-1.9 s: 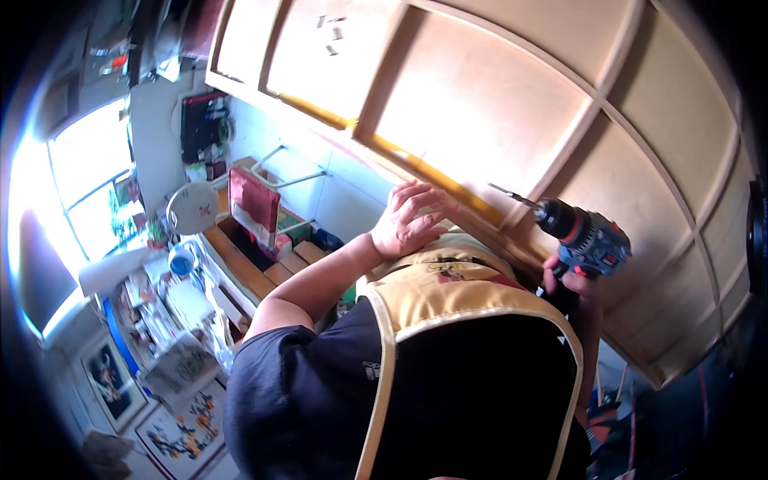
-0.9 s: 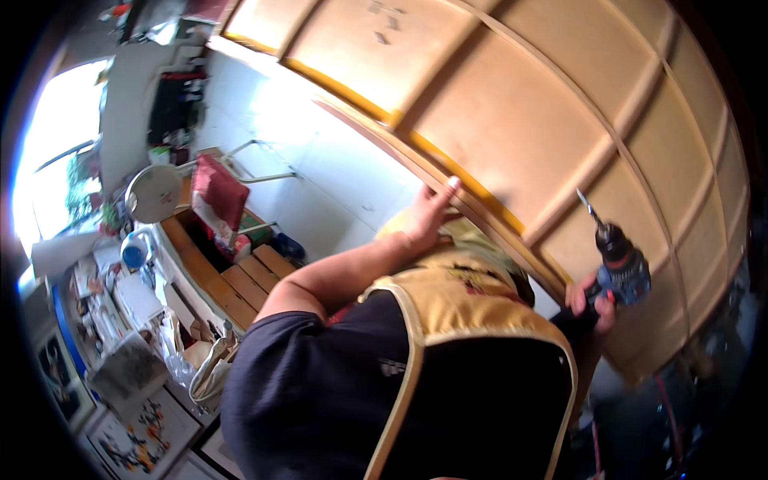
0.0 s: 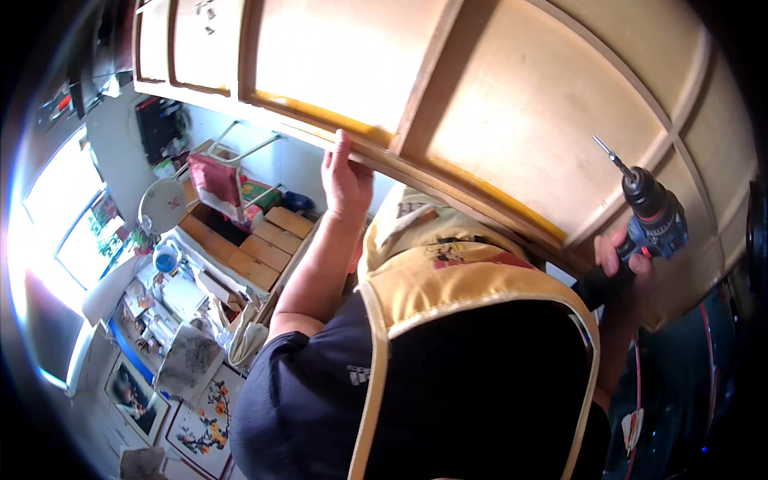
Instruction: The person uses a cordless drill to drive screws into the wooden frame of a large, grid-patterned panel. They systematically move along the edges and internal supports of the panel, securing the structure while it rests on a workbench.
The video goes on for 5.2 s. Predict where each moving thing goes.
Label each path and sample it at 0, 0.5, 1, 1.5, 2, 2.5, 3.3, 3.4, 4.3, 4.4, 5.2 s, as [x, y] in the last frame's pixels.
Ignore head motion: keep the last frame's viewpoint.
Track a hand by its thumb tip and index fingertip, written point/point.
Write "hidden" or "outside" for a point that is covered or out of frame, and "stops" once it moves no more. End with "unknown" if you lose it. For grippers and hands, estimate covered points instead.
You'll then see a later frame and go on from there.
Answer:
blue cordless drill: [655, 221] [639, 283] [654, 340] [657, 356] [663, 352] [661, 368] [699, 322] [699, 320] [695, 310] [695, 307] [705, 309]
long thin wooden strip: [414, 178] [404, 160] [498, 203] [527, 233] [526, 240] [535, 238] [589, 276] [594, 277] [591, 274] [589, 274] [596, 282]
metal screw: [601, 145] [628, 202] [668, 278] [682, 344] [685, 347] [680, 362] [692, 295] [689, 292] [663, 290] stops
left hand: [333, 136]/[350, 127] [358, 134]/[377, 129] [443, 183]/[468, 190] [478, 195]/[489, 192] [462, 194]/[472, 184] [477, 194]/[490, 185] [598, 273]/[597, 264] [603, 277]/[601, 266] [604, 278]/[602, 271] [607, 278]/[605, 271] [624, 291]/[620, 284]
right hand: [639, 258]/[620, 238] [614, 311]/[606, 283] [632, 359]/[628, 334] [640, 370]/[641, 359] [647, 367]/[646, 356] [643, 380]/[644, 369] [688, 340]/[684, 328] [689, 338]/[684, 326] [686, 332]/[675, 321] [687, 330]/[677, 319] [699, 332]/[689, 321]

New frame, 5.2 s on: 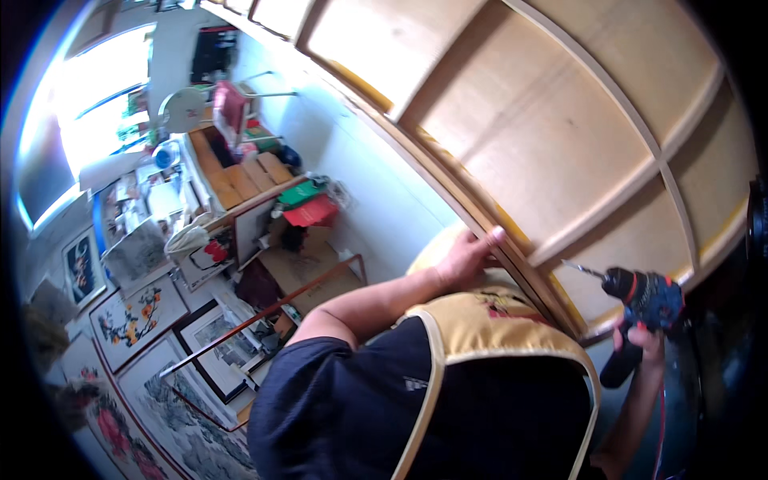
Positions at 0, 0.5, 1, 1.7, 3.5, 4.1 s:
blue cordless drill: [649, 301] [651, 288] [655, 287] [608, 198] [573, 174] [569, 180]
metal screw: [571, 264] [562, 262] [569, 263] [522, 231] [507, 225] [504, 229]
left hand: [499, 230]/[507, 236] [486, 225]/[495, 233] [480, 219]/[491, 225] [481, 217]/[487, 215] [493, 231]/[492, 230] [493, 230]/[495, 230]
right hand: [636, 334]/[621, 320] [636, 321]/[624, 313] [638, 320]/[627, 311] [610, 239]/[604, 246] [588, 215]/[586, 218] [580, 223]/[582, 225]

